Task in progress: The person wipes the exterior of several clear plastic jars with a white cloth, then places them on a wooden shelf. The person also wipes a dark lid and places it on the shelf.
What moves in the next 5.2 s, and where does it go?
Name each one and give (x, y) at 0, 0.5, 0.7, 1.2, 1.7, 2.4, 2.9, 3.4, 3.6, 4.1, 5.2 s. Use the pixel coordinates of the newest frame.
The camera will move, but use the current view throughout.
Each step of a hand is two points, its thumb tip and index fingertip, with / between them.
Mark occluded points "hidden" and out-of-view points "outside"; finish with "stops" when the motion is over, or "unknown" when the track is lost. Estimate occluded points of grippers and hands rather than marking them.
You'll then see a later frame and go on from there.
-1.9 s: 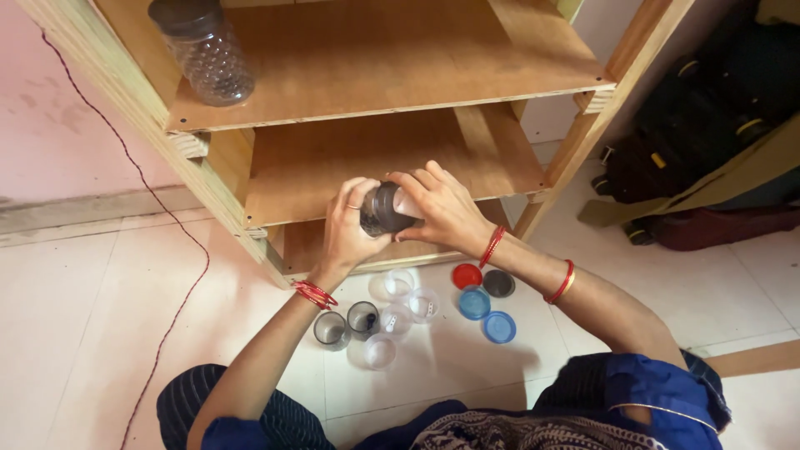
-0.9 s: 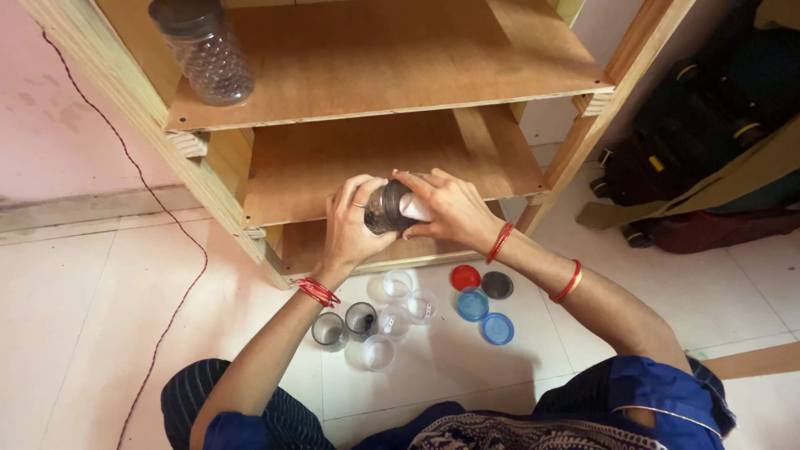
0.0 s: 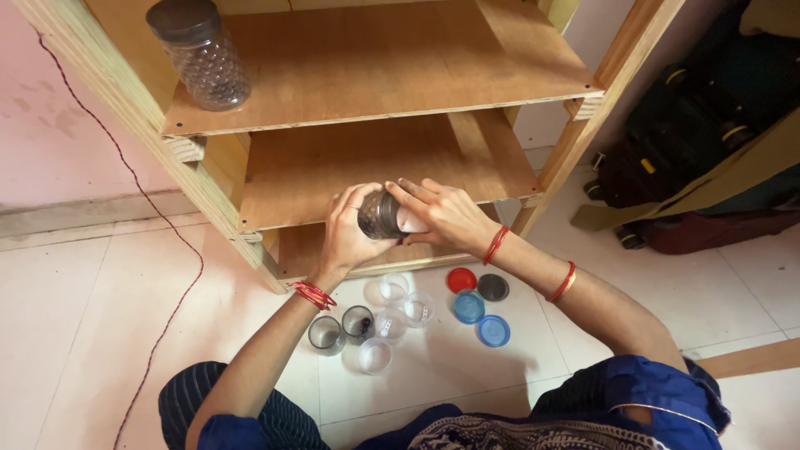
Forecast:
smoky textured plastic jar: (372, 216) (372, 224) (372, 229) (371, 243) (377, 228) (380, 215) (381, 225) (378, 218) (376, 214) (378, 221) (388, 213)
dark grey jar lid: (394, 214) (393, 226) (393, 233) (394, 253) (400, 230) (401, 212) (405, 221) (400, 208) (393, 201) (381, 205) (374, 182)
white cloth: (409, 220) (409, 236) (411, 245) (417, 263) (417, 236) (420, 217) (419, 229) (421, 216) (422, 196) (394, 193) (399, 176)
left hand: (400, 235)/(377, 186) (394, 250)/(386, 196) (395, 264)/(389, 206) (382, 279)/(397, 233) (400, 258)/(392, 202) (400, 237)/(382, 185) (405, 252)/(396, 193) (403, 239)/(382, 183) (404, 232)/(379, 183) (411, 236)/(381, 188) (381, 205)/(369, 176)
right hand: (411, 246)/(390, 182) (410, 254)/(387, 204) (414, 241)/(384, 211) (421, 253)/(379, 237) (409, 259)/(394, 201) (411, 246)/(391, 180) (405, 255)/(404, 192) (404, 243)/(399, 180) (414, 225)/(418, 166) (412, 227)/(389, 205) (421, 208)/(401, 178)

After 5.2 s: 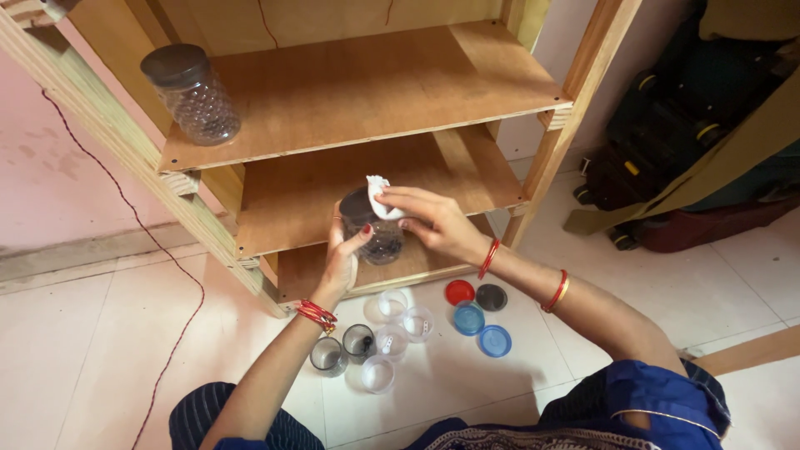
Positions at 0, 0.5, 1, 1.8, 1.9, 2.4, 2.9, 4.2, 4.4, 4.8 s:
smoky textured plastic jar: (376, 234) (368, 229) (387, 221) (365, 237) (369, 231) (336, 207) (276, 215) (263, 205) (261, 205) (246, 201)
dark grey jar lid: (361, 205) (353, 197) (372, 195) (355, 202) (353, 203) (310, 179) (263, 184) (241, 175) (238, 175) (219, 172)
white cloth: (381, 198) (387, 210) (408, 199) (370, 210) (381, 209) (394, 219) (368, 109) (504, 61) (530, 61) (387, 86)
left hand: (368, 226)/(357, 200) (345, 218)/(354, 207) (351, 213)/(358, 194) (341, 214)/(370, 201) (333, 210)/(367, 200) (286, 198)/(306, 177) (250, 199)/(252, 171) (228, 190)/(230, 168) (224, 189)/(229, 167) (205, 192)/(206, 165)
right hand: (405, 226)/(383, 199) (384, 251)/(382, 192) (390, 245)/(394, 183) (372, 266)/(357, 209) (380, 247)/(375, 183) (396, 210)/(379, 198) (370, 137)/(363, 85) (481, 66)/(488, 53) (501, 68)/(508, 64) (357, 98)/(366, 86)

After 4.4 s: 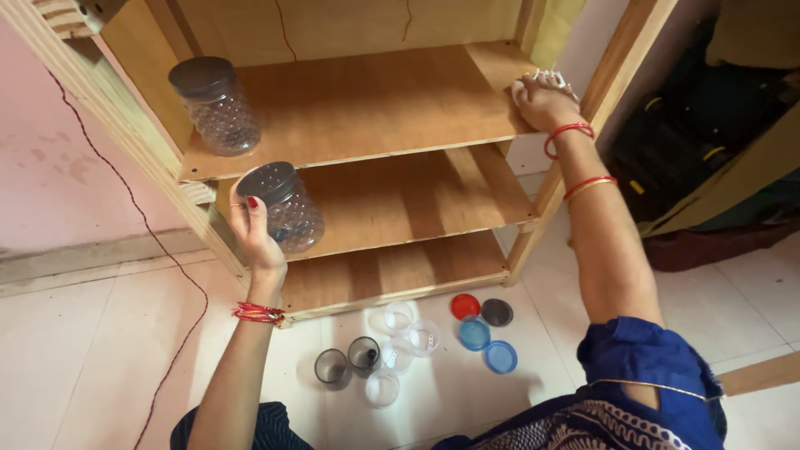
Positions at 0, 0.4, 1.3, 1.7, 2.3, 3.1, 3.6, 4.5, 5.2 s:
smoky textured plastic jar: (285, 212) (272, 208) (294, 156) (320, 116) (322, 110) stops
dark grey jar lid: (266, 183) (250, 179) (278, 126) (308, 79) (310, 75) stops
white cloth: (545, 82) (407, 103) (445, 138) (501, 137) (505, 140) (502, 145) (450, 210) (443, 235) (449, 219)
smoky textured plastic jar: (364, 355) (364, 355) (364, 355) (364, 355) (364, 355) (364, 355) (364, 355) (390, 323) (377, 239)
left hand: (250, 196)/(255, 175) (234, 198)/(234, 172) (289, 147)/(247, 109) (315, 90)/(279, 66) (315, 83)/(284, 67) (349, 194)/(340, 176) (365, 325)/(370, 323) (376, 321)/(382, 315) (343, 242)/(357, 235)
right hand: (517, 88)/(523, 85) (378, 113)/(386, 102) (467, 161)/(428, 132) (513, 164)/(484, 131) (512, 164)/(486, 130) (516, 162)/(485, 137) (471, 218)/(444, 206) (469, 235)/(434, 225) (463, 218)/(436, 210)

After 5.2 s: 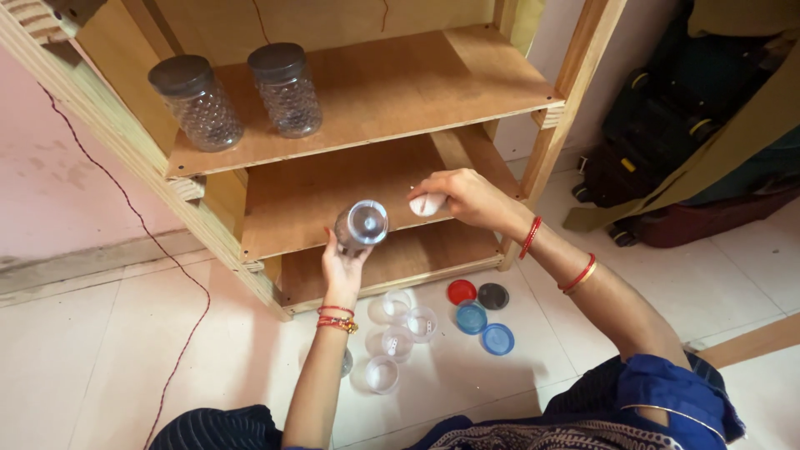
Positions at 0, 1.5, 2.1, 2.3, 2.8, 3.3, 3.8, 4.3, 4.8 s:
white cloth: (428, 202) (418, 229) (404, 209) (395, 210) (406, 218) (406, 202) (388, 218) (404, 203) (398, 207)
smoky textured plastic jar: (362, 226) (417, 224) (388, 232) (383, 247) (390, 219) (387, 225) (377, 219) (361, 210) (358, 219)
left hand: (329, 231)/(344, 223) (363, 231)/(380, 218) (337, 249)/(375, 244) (333, 245)/(370, 245) (352, 225)/(381, 199) (341, 240)/(387, 238) (365, 221)/(401, 217) (365, 246)/(390, 225) (361, 223)/(393, 218)
right hand: (442, 201)/(414, 194) (389, 255)/(374, 224) (396, 282)/(374, 205) (400, 281)/(367, 225) (389, 231)/(380, 192) (395, 270)/(377, 198) (387, 245)/(387, 183) (385, 263)/(383, 178) (384, 264)/(381, 184)

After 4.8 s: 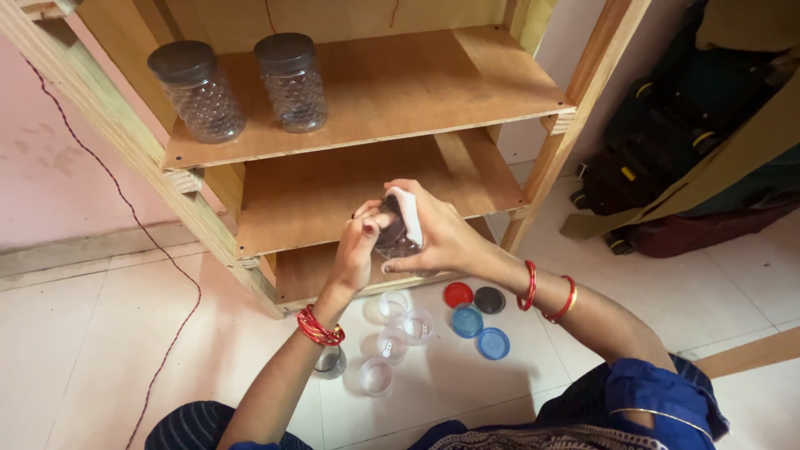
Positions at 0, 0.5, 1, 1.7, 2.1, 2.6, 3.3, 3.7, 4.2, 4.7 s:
white cloth: (408, 211) (393, 229) (416, 194) (422, 191) (430, 185) (425, 198) (419, 178) (399, 198) (405, 204) (417, 208)
smoky textured plastic jar: (395, 230) (397, 230) (418, 246) (415, 222) (414, 219) (380, 202) (394, 246) (396, 254) (397, 264) (397, 266)
left hand: (370, 226)/(400, 222) (365, 226)/(394, 220) (351, 258)/(411, 244) (394, 229)/(408, 218) (369, 211)/(379, 207) (411, 228)/(351, 157) (396, 276)/(395, 218) (399, 281)/(396, 227) (397, 297)/(403, 226) (394, 305)/(409, 234)
right hand: (391, 268)/(391, 188) (383, 240)/(387, 190) (416, 271)/(382, 201) (410, 261)/(395, 174) (438, 221)/(402, 192) (416, 188)/(401, 175) (438, 168)/(401, 163) (408, 195)/(407, 191) (410, 198)/(411, 169) (431, 195)/(426, 185)

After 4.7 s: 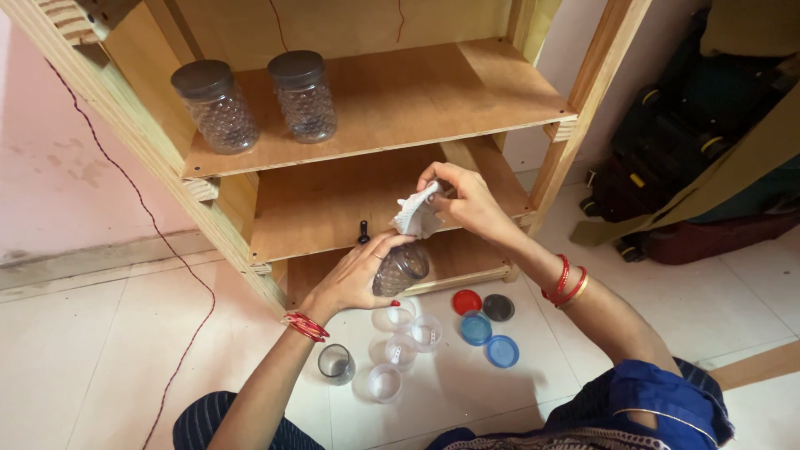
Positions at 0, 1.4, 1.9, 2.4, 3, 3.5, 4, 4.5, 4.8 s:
white cloth: (418, 212) (402, 201) (410, 205) (398, 220) (400, 232) (407, 238) (409, 265) (418, 293) (405, 234)
smoky textured plastic jar: (399, 269) (402, 260) (404, 262) (379, 236) (378, 239) (387, 246) (397, 259) (386, 304) (381, 231)
left hand: (396, 308)/(410, 237) (405, 294)/(392, 215) (407, 293)/(400, 223) (387, 262)/(368, 199) (365, 255)/(387, 220) (388, 257)/(399, 226) (402, 286)/(390, 220) (368, 320)/(410, 281) (384, 244)/(361, 205)
right hand: (431, 200)/(426, 190) (418, 212)/(425, 198) (419, 220)/(404, 199) (417, 233)/(409, 217) (398, 236)/(388, 239) (402, 249)/(392, 243) (417, 281)/(408, 273) (428, 314)/(422, 308) (408, 251)/(404, 234)

